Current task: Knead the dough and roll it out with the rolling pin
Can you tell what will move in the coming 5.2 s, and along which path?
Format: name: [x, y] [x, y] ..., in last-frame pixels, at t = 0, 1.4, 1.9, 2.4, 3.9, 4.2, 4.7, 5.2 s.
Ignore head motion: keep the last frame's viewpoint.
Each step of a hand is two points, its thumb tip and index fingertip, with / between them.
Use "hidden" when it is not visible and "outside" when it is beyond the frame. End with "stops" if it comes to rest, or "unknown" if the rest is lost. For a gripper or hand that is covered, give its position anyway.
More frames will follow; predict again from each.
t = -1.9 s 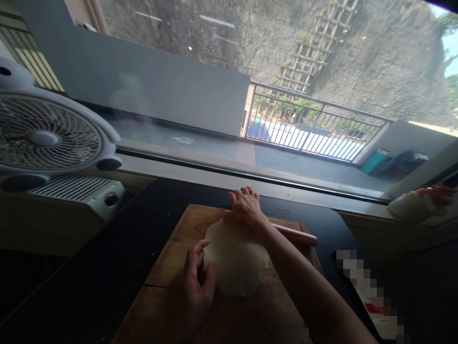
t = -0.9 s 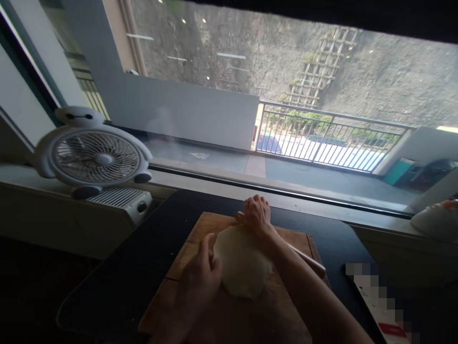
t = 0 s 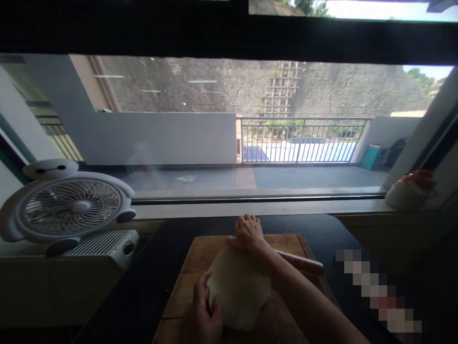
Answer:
flat round of pale dough: [238, 287] hidden [238, 286] [249, 278] [239, 294] stops
wooden rolling pin with red label: [274, 255] [270, 255] [279, 255] [294, 256] [274, 283] [279, 274] [270, 284] [266, 282]
right hand: [235, 228]/[238, 231] [228, 227]/[231, 220] [244, 222]/[245, 224] [264, 229]/[263, 234] [222, 249]/[226, 247] [227, 238]/[233, 235] [216, 246]/[223, 233] [211, 252]/[218, 235]

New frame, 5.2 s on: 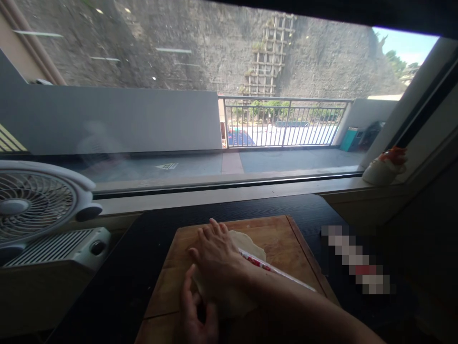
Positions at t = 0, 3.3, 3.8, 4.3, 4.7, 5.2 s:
wooden rolling pin with red label: [255, 264] [253, 249] [262, 246] [262, 246] [261, 246] [255, 257]
right hand: [195, 242]/[202, 223] [211, 237]/[214, 234] [217, 228]/[221, 226] unknown

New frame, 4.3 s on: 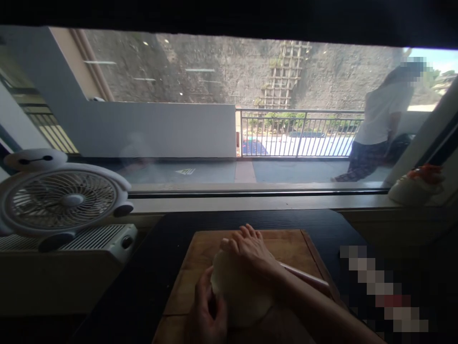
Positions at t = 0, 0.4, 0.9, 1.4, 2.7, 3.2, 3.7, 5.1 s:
flat round of pale dough: [242, 289] [242, 287] [244, 285] [241, 275] [246, 288] stops
wooden rolling pin with red label: [276, 260] [275, 260] [269, 270] [286, 251] [277, 253] [272, 259] [263, 277] [270, 281]
left hand: [222, 290]/[211, 269] [223, 290]/[212, 269] [222, 293]/[211, 270] [231, 243]/[221, 230] [208, 303]/[202, 275] [246, 237]/[243, 230] [228, 267]/[226, 247] [242, 259]/[231, 242]

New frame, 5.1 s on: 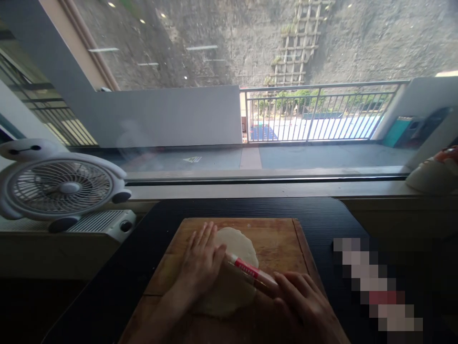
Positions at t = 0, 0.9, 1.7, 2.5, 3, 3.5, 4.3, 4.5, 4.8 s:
wooden rolling pin with red label: [247, 270] [263, 250] [261, 252] [259, 260] [259, 252] [279, 264] [258, 255] [254, 273] [254, 257]
left hand: [222, 248]/[215, 229] [255, 209]/[247, 205] [255, 212]/[248, 205] [254, 222]/[249, 215] [246, 208]/[243, 201] [235, 237]/[231, 234] [243, 209]/[238, 204] [234, 250]/[231, 229] [237, 228]/[231, 214]
right hand: [282, 299]/[273, 276] [298, 278]/[289, 257] [297, 279]/[287, 259] [294, 294]/[284, 270] [283, 276]/[278, 264] [308, 298]/[302, 285] [285, 264]/[279, 260] [290, 291]/[281, 268] [285, 259]/[281, 249]

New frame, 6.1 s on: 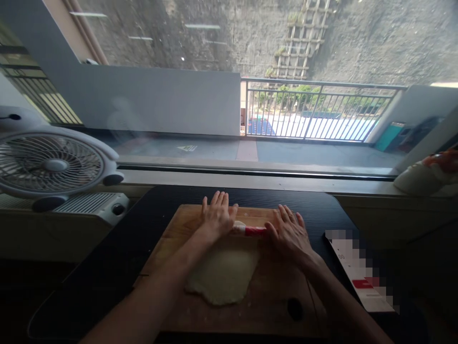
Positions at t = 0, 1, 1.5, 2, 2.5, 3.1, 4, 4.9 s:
wooden rolling pin with red label: [250, 230] [248, 251] [248, 239] [255, 226] [253, 228] [254, 222] [270, 250] [251, 252]
left hand: [236, 204]/[229, 194] [230, 248]/[223, 224] [237, 218]/[228, 205] [243, 188]/[233, 183] [239, 201]/[229, 192] [239, 190]/[232, 185] [202, 228]/[199, 223] [234, 237]/[232, 217]
right hand: [269, 222]/[275, 210] [274, 278]/[274, 243] [271, 250]/[274, 226] [268, 223]/[274, 210] [267, 231]/[273, 213] [266, 225]/[271, 210] [299, 282]/[293, 267] [279, 275]/[278, 247]

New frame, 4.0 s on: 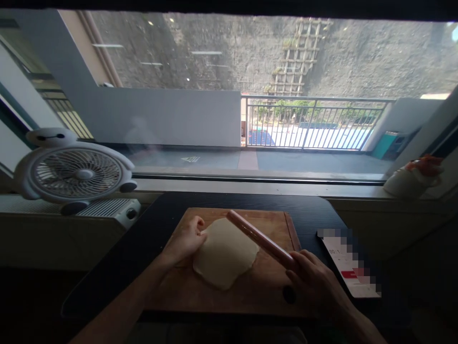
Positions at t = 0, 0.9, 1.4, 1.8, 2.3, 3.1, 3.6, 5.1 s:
wooden rolling pin with red label: [266, 245] [250, 247] [249, 241] [250, 223] [249, 231] [249, 221] [248, 218] [276, 229]
left hand: [208, 227]/[204, 223] [235, 235]/[234, 218] [237, 228]/[236, 214] [237, 197]/[232, 193] [235, 212]/[232, 205] [234, 201]/[232, 199] [233, 198]/[231, 195] [228, 222]/[224, 220]
right hand: [291, 269]/[287, 258] [275, 267]/[273, 242] [274, 246]/[274, 229] [264, 209]/[267, 206] [263, 220]/[266, 213] [252, 206]/[257, 200] [250, 202]/[254, 197] [296, 253]/[293, 249]

